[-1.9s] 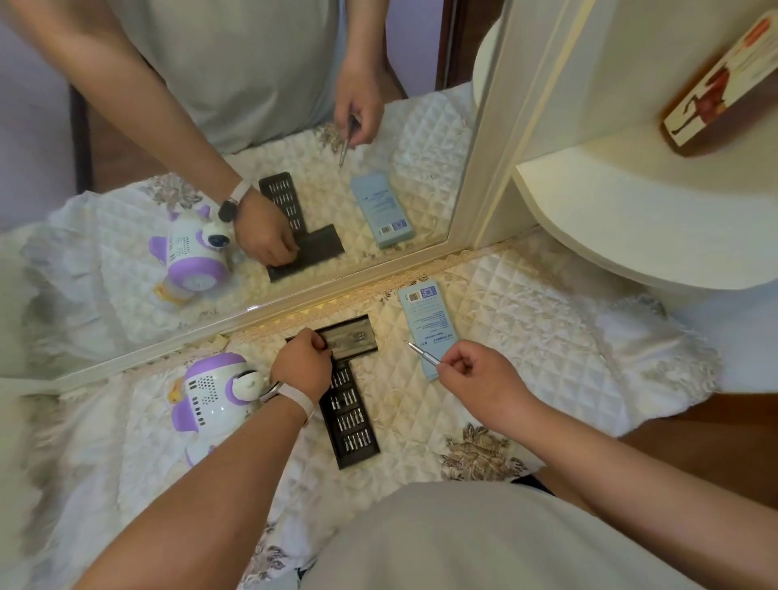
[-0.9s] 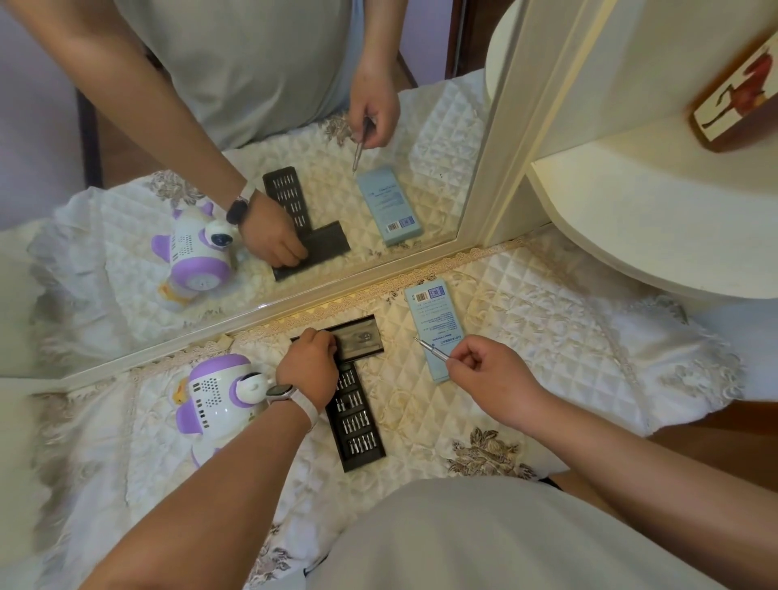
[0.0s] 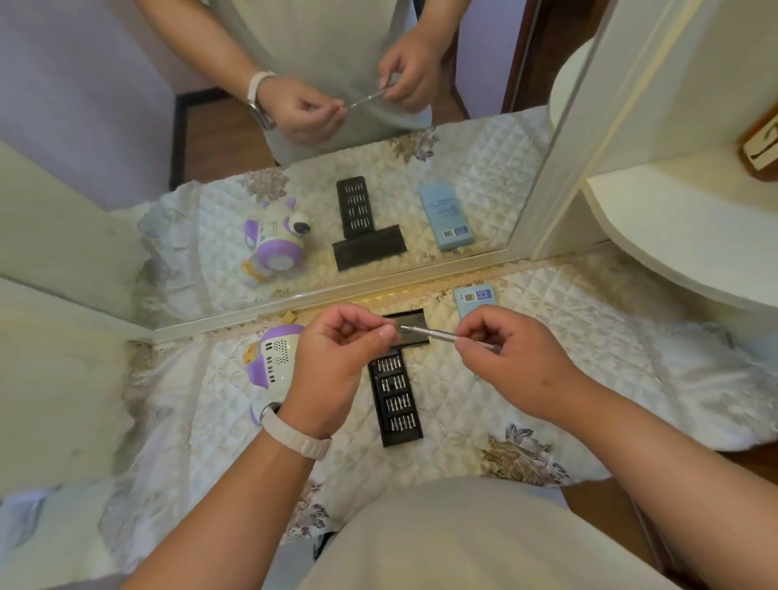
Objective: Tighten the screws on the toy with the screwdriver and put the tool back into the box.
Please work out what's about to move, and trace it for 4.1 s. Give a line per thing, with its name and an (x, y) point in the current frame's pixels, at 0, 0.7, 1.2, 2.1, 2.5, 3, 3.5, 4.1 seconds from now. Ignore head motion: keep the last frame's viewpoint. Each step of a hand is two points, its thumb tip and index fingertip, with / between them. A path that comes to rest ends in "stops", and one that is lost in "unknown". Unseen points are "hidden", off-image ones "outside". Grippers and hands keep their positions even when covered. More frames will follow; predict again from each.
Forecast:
white and purple toy bubble gun: (275, 365) (275, 365) (275, 365) (297, 359) (296, 365) (256, 356) (255, 359) (254, 290)
silver screwdriver handle: (453, 338) (373, 356) (374, 353) (350, 345) (375, 335) (358, 341) (327, 344) (257, 297)
small screwdriver bit: (400, 326) (319, 351) (323, 350) (319, 341) (342, 328) (326, 334) (296, 342) (190, 301)
left hand: (394, 335)/(383, 324) (321, 360)/(302, 350) (330, 357)/(308, 349) (317, 381)/(278, 353) (316, 404)/(283, 360) (253, 392)/(217, 360) (257, 383)/(214, 358) (219, 339)/(176, 267)
right hand: (455, 340)/(455, 346) (380, 361)/(375, 364) (378, 355)/(375, 363) (355, 344)/(351, 356) (382, 334)/(374, 345) (365, 338)/(360, 349) (332, 342)/(327, 354) (244, 310)/(234, 305)

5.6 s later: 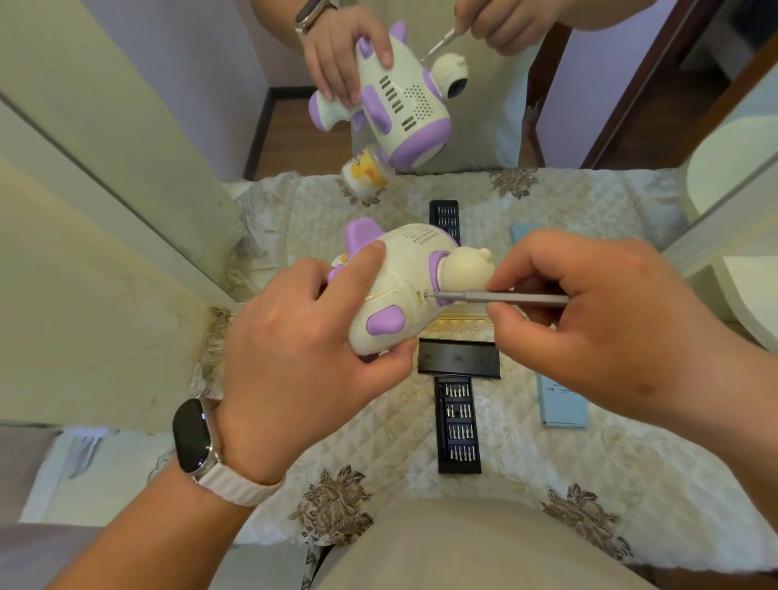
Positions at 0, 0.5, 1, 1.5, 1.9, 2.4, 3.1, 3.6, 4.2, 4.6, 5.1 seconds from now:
white and purple toy bubble gun: (401, 282) (408, 288) (404, 288) (403, 290) (405, 290) (409, 291) (412, 292) (413, 294) (418, 298) (424, 305) (429, 307)
silver screwdriver handle: (507, 297) (516, 305) (514, 296) (499, 292) (505, 295) (512, 298) (513, 298) (514, 300) (518, 304) (525, 303) (502, 311)
small screwdriver bit: (432, 294) (439, 301) (437, 300) (437, 299) (437, 300) (442, 302) (444, 303) (445, 304) (451, 310) (457, 315) (463, 317)
left hand: (400, 330)/(369, 255) (408, 333)/(375, 261) (408, 337)/(375, 261) (410, 338)/(376, 262) (407, 339)/(377, 262) (412, 340)/(382, 263) (419, 343)/(387, 266) (419, 344)/(387, 267) (423, 351)/(393, 272) (431, 357)/(400, 278) (436, 359)/(407, 280)
right hand: (491, 312)/(487, 300) (500, 324)/(505, 304) (502, 325)/(501, 290) (500, 294)/(482, 290) (503, 307)/(505, 301) (507, 312)/(512, 302) (502, 302)/(518, 309) (510, 310)/(517, 304) (513, 318)/(521, 304) (502, 316)/(515, 300) (513, 297)/(542, 311)

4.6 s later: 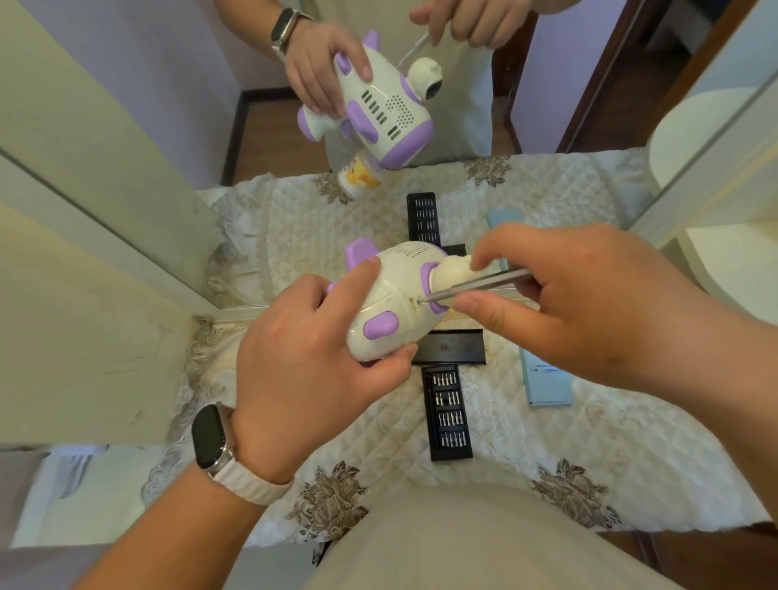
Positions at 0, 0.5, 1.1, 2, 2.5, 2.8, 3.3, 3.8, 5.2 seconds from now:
white and purple toy bubble gun: (395, 294) (400, 296) (387, 282) (386, 282) (377, 286) (382, 292) (380, 294) (386, 296) (330, 344)
silver screwdriver handle: (485, 283) (465, 293) (460, 278) (477, 272) (467, 280) (452, 288) (465, 288) (472, 291) (482, 333)
small screwdriver bit: (422, 300) (428, 302) (416, 286) (415, 284) (405, 288) (411, 296) (410, 296) (416, 297) (450, 324)
left hand: (406, 345)/(370, 270) (411, 347)/(377, 271) (400, 332)/(367, 254) (398, 332)/(365, 252) (386, 333)/(354, 257) (395, 343)/(362, 263) (396, 340)/(362, 263) (400, 343)/(366, 267) (347, 382)/(317, 346)
right hand: (462, 298)/(478, 282) (472, 278)/(504, 291) (474, 266)/(501, 286) (475, 290)/(481, 268) (463, 299)/(465, 276) (462, 270)/(503, 288) (460, 287)/(486, 296) (469, 299)/(474, 290) (492, 333)/(488, 352)

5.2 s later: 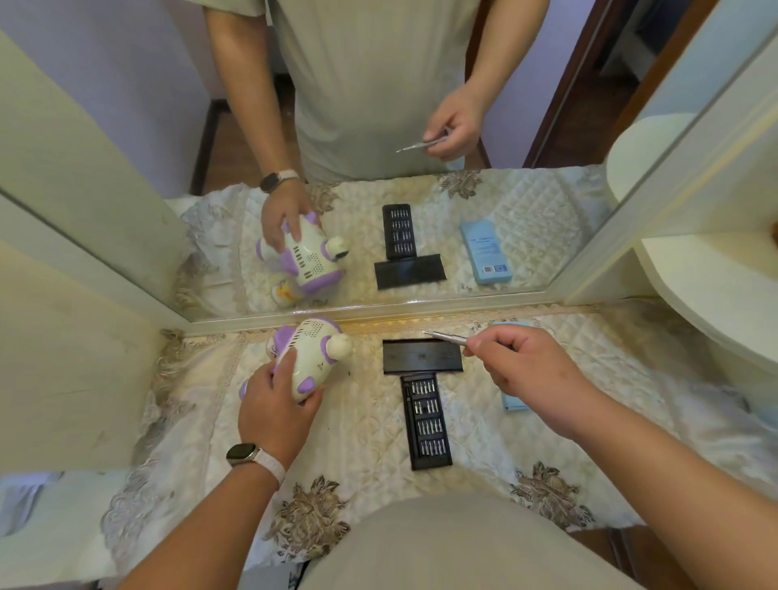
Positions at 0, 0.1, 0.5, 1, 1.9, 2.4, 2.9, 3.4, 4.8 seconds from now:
white and purple toy bubble gun: (308, 355) (312, 360) (316, 368) stops
silver screwdriver handle: (459, 339) (461, 348) (447, 356) (428, 367) (357, 423) (384, 440) (409, 423) (411, 420) (415, 378)
small screwdriver bit: (429, 332) (429, 339) (420, 343) (396, 352) (366, 380) (399, 402) hidden hidden hidden
black screwdriver bit tray: (427, 421) (427, 421) (427, 421) (427, 421) (427, 421) (427, 421) (427, 421) (427, 421) (430, 379)
left hand: (325, 394)/(294, 358) (325, 410)/(303, 369) (332, 419)/(312, 377) (369, 400)/(369, 381) (364, 411)/(366, 415) (393, 425)/(395, 432) (405, 411)/(408, 414) (413, 406)/(407, 412) (413, 369)/(413, 368)
right hand: (469, 340)/(466, 359) (472, 347)/(467, 364) (460, 357)/(450, 371) (441, 372)/(428, 383) (369, 383)/(361, 387) (399, 398)/(396, 403) (448, 402)/(445, 400) (428, 400)/(425, 404) (429, 365)/(425, 351)

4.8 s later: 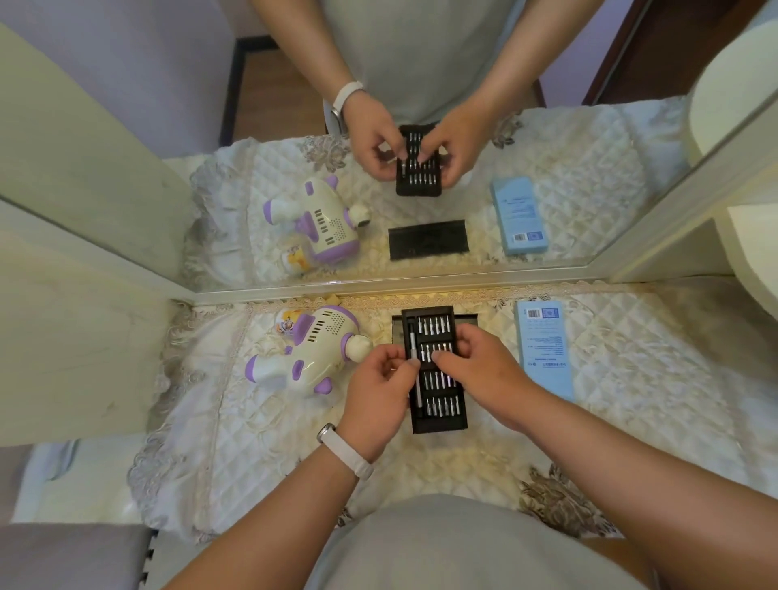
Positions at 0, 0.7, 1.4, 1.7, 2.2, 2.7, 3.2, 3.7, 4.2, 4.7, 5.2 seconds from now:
silver screwdriver handle: (416, 369) (395, 370) (373, 356) (371, 360) (353, 362) (348, 363) (346, 343) (354, 345) (366, 334) (380, 367) (402, 383)
black screwdriver bit tray: (434, 370) (415, 369) (390, 355) (388, 361) (373, 359) (367, 357) (355, 326) (364, 325) (380, 317) (376, 344) (392, 358)
black sliding box cover: (463, 324) (463, 324) (441, 358) (438, 344) (465, 342) (446, 351) (449, 378) (470, 376) (460, 359) (473, 351) (491, 357)
left hand: (414, 359)/(415, 357) (405, 371)/(396, 358) (382, 356)/(372, 345) (381, 361)/(371, 348) (364, 360)/(353, 347) (360, 359)/(346, 348) (366, 336)/(344, 324) (375, 331)/(354, 326) (406, 335)/(375, 310) (357, 318)/(350, 305) (373, 335)/(363, 324)
right hand: (432, 356)/(429, 339) (445, 330)/(446, 328) (467, 353)/(455, 343) (460, 356)/(438, 340) (479, 342)/(452, 325) (449, 383)/(448, 340) (464, 430)/(456, 363) (481, 429)/(474, 365) (468, 403)/(464, 343) (490, 375)/(490, 318) (526, 342)/(537, 326)

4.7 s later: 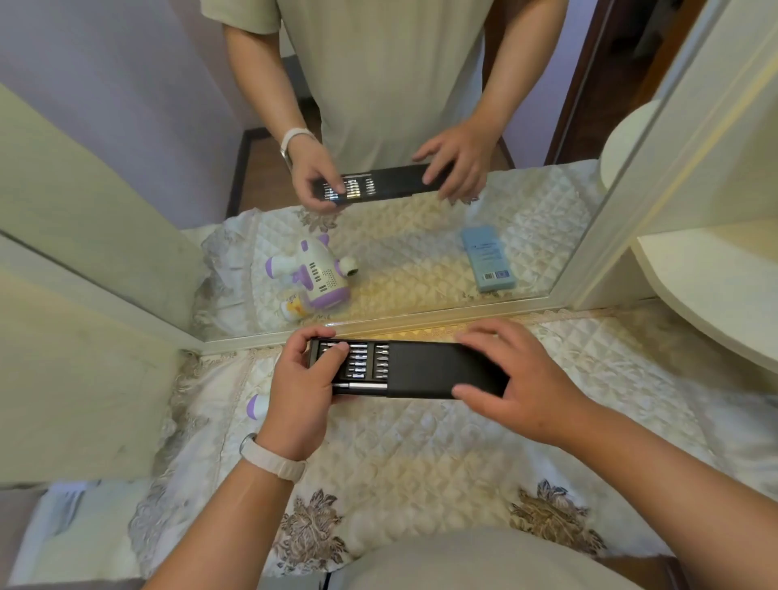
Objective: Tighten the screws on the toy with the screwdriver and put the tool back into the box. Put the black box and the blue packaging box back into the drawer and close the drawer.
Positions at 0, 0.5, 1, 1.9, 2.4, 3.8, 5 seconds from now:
silver screwdriver handle: (363, 386) (383, 398) hidden hidden hidden hidden hidden
black screwdriver bit tray: (360, 366) (374, 378) (369, 387) hidden hidden hidden hidden
black sliding box cover: (446, 371) (464, 376) (441, 388) (449, 380) (454, 362) outside hidden
light blue packaging box: (516, 361) (516, 361) (516, 361) (516, 361) (517, 371) (266, 485) hidden
left hand: (342, 345)/(336, 333) (357, 359)/(347, 348) (397, 382)/(382, 367) (454, 377)/(450, 361) (456, 355)/(453, 341) outside/(156, 588) unknown
right hand: (455, 384)/(453, 337) (486, 357)/(493, 342) (459, 372)/(470, 346) (465, 384)/(469, 388) (505, 388)/(538, 380) (286, 519)/(280, 499) unknown

